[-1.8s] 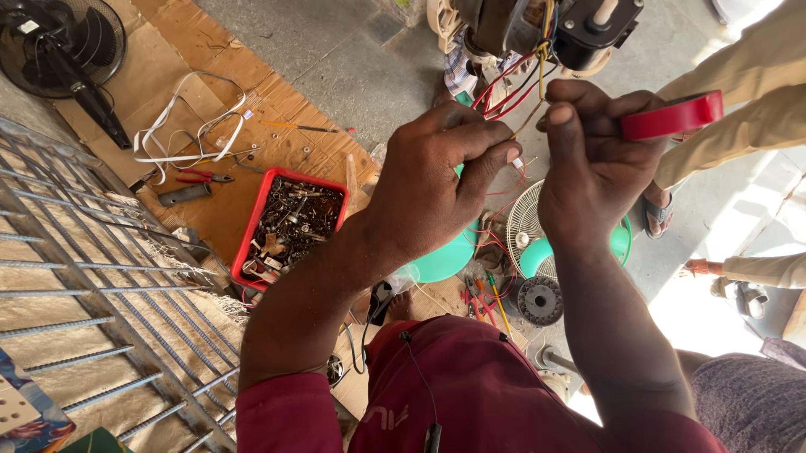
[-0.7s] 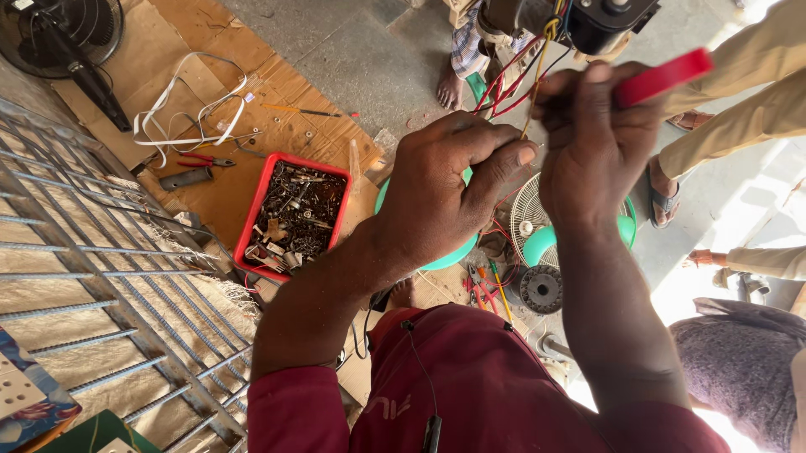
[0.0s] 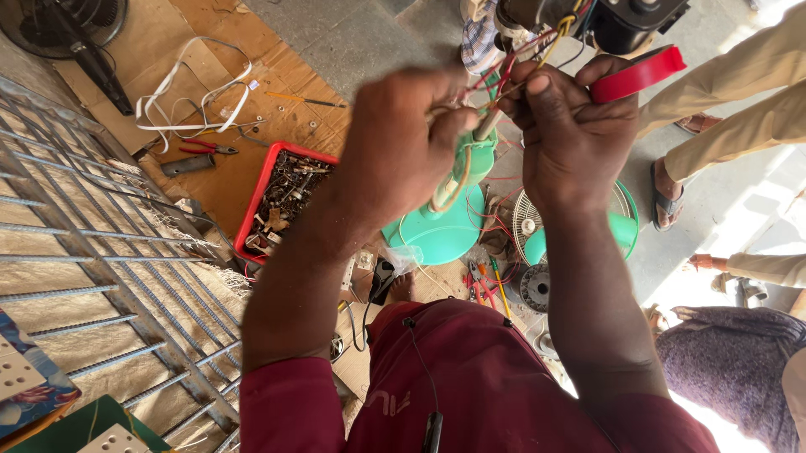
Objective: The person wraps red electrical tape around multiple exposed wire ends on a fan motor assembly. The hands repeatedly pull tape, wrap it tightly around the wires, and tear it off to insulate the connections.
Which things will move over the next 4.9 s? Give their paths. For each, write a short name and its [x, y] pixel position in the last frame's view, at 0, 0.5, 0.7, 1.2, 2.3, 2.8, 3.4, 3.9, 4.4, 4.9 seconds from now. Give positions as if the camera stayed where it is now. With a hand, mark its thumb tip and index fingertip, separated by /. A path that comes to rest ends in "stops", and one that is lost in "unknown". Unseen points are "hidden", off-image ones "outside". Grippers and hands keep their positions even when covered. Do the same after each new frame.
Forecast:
red electrical tape roll: [637, 74] [627, 70] [605, 111] [505, 205] [453, 89] [450, 93] [476, 29] [460, 70] [465, 105] [463, 107]
bunch of coloured motor wires: [519, 68] [528, 49] [516, 47] [504, 40] [481, 42] [478, 40] [470, 86] [495, 50] [484, 38] [487, 48]
left hand: [486, 102]/[483, 91] [505, 82]/[505, 66] [487, 59]/[483, 62] [477, 33]/[472, 26] [428, 67]/[434, 43] [417, 49]/[422, 53] [453, 79]/[436, 93] [445, 62]/[432, 101] [438, 63]/[435, 56] [443, 81]/[436, 56]
right hand: [551, 80]/[586, 69] [532, 83]/[570, 78] [548, 130]/[530, 127] [498, 218]/[492, 199] [479, 94]/[461, 98] [471, 114]/[458, 106] [590, 9]/outside [460, 116]/[472, 95] [475, 126]/[476, 120] [487, 102]/[475, 93]

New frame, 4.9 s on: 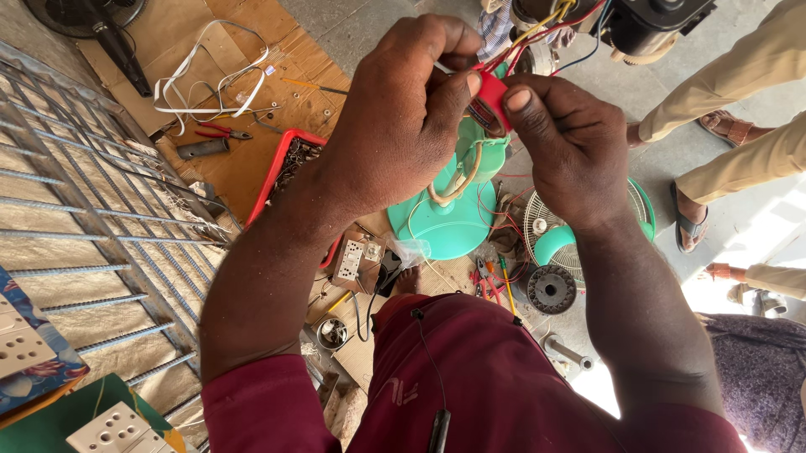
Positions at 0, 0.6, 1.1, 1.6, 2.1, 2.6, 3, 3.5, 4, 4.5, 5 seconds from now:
red electrical tape roll: [490, 103] [486, 100] [482, 56] [479, 91] [484, 94] [524, 44] [488, 65] [501, 97] [510, 16] [497, 88] [533, 50]
bunch of coloured motor wires: [523, 43] [511, 37] [516, 55] [516, 42] [518, 34] [513, 56] [540, 36] [525, 39] [520, 57] [529, 35] [519, 59]
left hand: [473, 76]/[469, 49] [456, 61]/[452, 63] [471, 65]/[459, 93] [459, 53]/[443, 71] [462, 63]/[461, 56] [470, 83]/[471, 79] [471, 62]/[450, 108] [473, 62]/[468, 61] [490, 61]/[465, 83] [473, 58]/[476, 54] [486, 95]/[460, 96]
right hand: [517, 99]/[503, 89] [514, 112]/[509, 95] [591, 57]/[583, 40] [480, 124]/[482, 105] [493, 127]/[500, 113] [703, 39]/outside [486, 123]/[508, 79] [493, 134]/[513, 106] [588, 82]/[600, 41] [495, 123]/[508, 100] [647, 71]/[653, 6]

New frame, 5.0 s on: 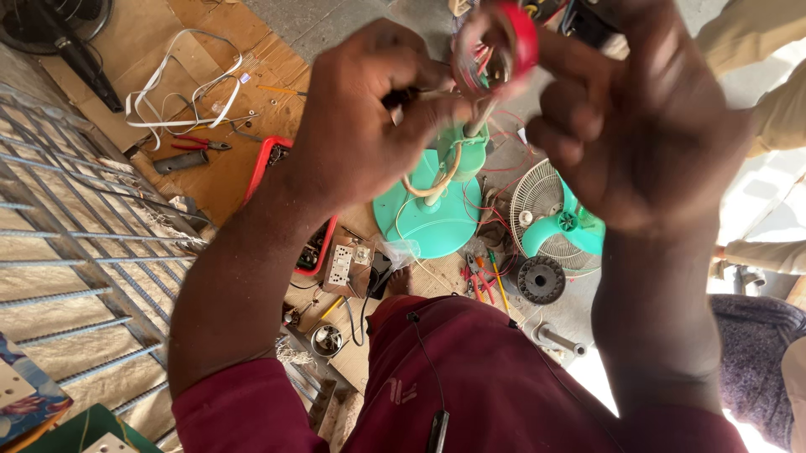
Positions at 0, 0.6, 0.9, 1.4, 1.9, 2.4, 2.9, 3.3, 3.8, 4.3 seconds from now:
red electrical tape roll: [495, 52] [473, 92] [469, 96] [466, 76] [474, 95] [463, 69] [468, 83] [470, 72] [485, 81] [485, 83]
bunch of coloured motor wires: [485, 60] [493, 37] [491, 37] [500, 42] [489, 40] [499, 42] [488, 42] [491, 51] [499, 48] [510, 29]
left hand: [456, 97]/[430, 99] [434, 73]/[439, 54] [439, 67]/[442, 54] [449, 37]/[415, 84] [441, 59]/[451, 56] [450, 39]/[422, 91] [444, 49]/[449, 39] [449, 36]/[455, 34] [472, 43]/[478, 38] [466, 42]/[461, 50]
right hand: [604, 68]/[607, 4] [477, 129]/[513, 82] [477, 133]/[513, 99] [478, 112]/[524, 54] [491, 133]/[535, 111] [497, 94]/[535, 48] [506, 55]/[505, 22] [503, 50]/[478, 29] [513, 47]/[517, 43] [478, 123]/[509, 79]

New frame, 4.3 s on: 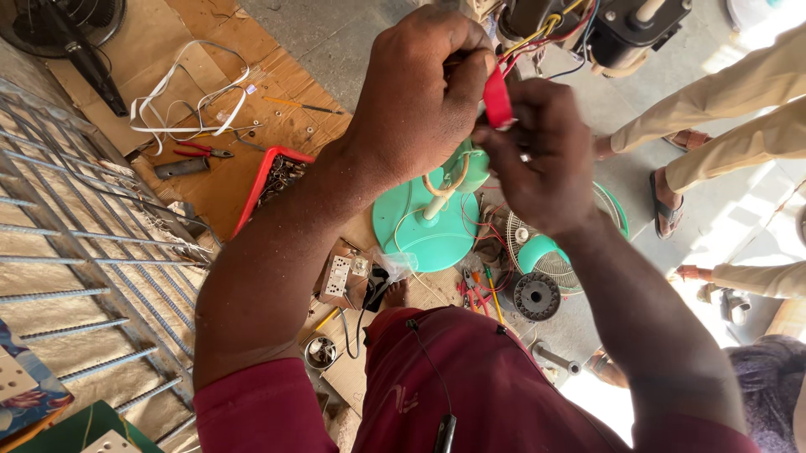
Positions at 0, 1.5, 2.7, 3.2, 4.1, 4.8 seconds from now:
red electrical tape roll: [497, 97] [526, 74] [537, 13] [489, 61] [479, 28] [502, 77]
bunch of coloured motor wires: [525, 47] [525, 66] [525, 63] [522, 27] [516, 30] [522, 35]
left hand: [482, 58]/[477, 65] [468, 85]/[478, 71] [492, 74]/[470, 90] [469, 20]/[444, 64] outside/[441, 61] [498, 40]/[497, 37]
right hand: [489, 135]/[521, 94] [579, 91]/[616, 46] [685, 68]/[665, 23] [475, 97]/[523, 69] [462, 110]/[487, 65] [487, 98]/[504, 65]

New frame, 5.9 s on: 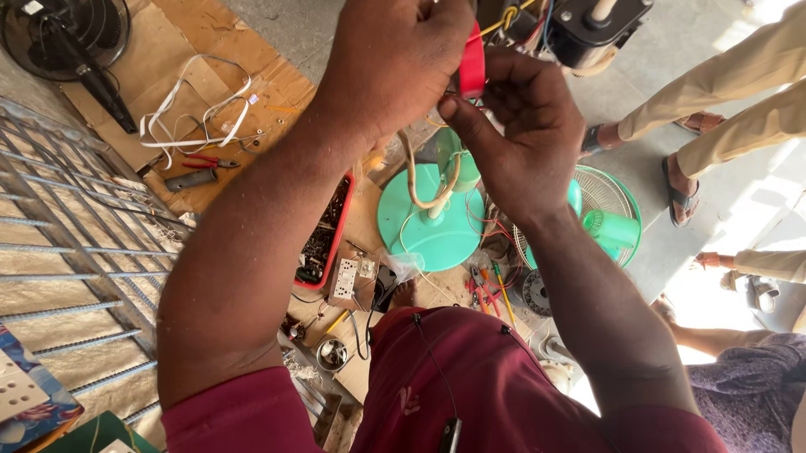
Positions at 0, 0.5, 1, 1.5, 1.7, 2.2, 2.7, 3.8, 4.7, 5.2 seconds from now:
red electrical tape roll: [471, 60] [482, 78] [544, 46] [494, 12] [492, 76] [520, 86] hidden [471, 102] [427, 70] [486, 130]
bunch of coloured motor wires: [496, 30] [497, 36] [512, 63] [531, 38] [519, 36] [509, 48] [500, 63] [505, 76] [480, 111] [494, 83]
left hand: outside/[450, 34] [474, 23]/[448, 54] [489, 69]/[477, 62] [513, 8]/[471, 49] outside/[465, 27] [487, 57]/[494, 38] [473, 2]/[468, 34] [460, 79]/[471, 54] [423, 84]/[436, 84] [451, 97]/[471, 76]
right hand: [457, 108]/[492, 70] [466, 109]/[497, 70] [672, 23]/[647, 15] [466, 126]/[475, 98] [460, 109]/[485, 67] [546, 78]/[570, 57] [514, 51]/[517, 16] [525, 68]/[513, 58] [504, 79]/[492, 71] [521, 75]/[513, 68]

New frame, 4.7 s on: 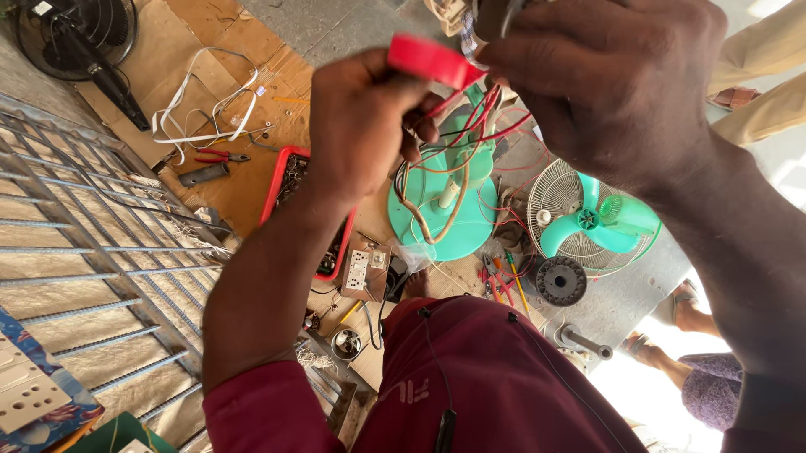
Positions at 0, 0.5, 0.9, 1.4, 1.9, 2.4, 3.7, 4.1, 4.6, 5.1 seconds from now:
red electrical tape roll: [428, 62] [491, 124] [475, 102] [436, 84] [493, 127] [458, 87] [485, 109] [469, 121] [482, 121] [437, 110]
bunch of coloured motor wires: [484, 103] [498, 74] [505, 107] [495, 104] [503, 73] [497, 121] [509, 106] [500, 85] [497, 91] [488, 102]
left hand: [425, 77]/[438, 76] [453, 90]/[474, 68] [445, 78]/[433, 54] [444, 98]/[456, 100] [443, 93]/[487, 62] [456, 93]/[464, 86] [501, 85]/[493, 77] [469, 75]/[464, 86] [482, 105]/[485, 71] [438, 104]/[446, 93]
right hand: [508, 70]/[495, 62] [526, 65]/[518, 58] [527, 77]/[503, 81] [530, 66]/[508, 67] [531, 91]/[527, 86] [525, 93]/[504, 83] [523, 88]/[517, 78] [533, 82]/[513, 73] [509, 83]/[507, 80] [522, 90]/[504, 92]

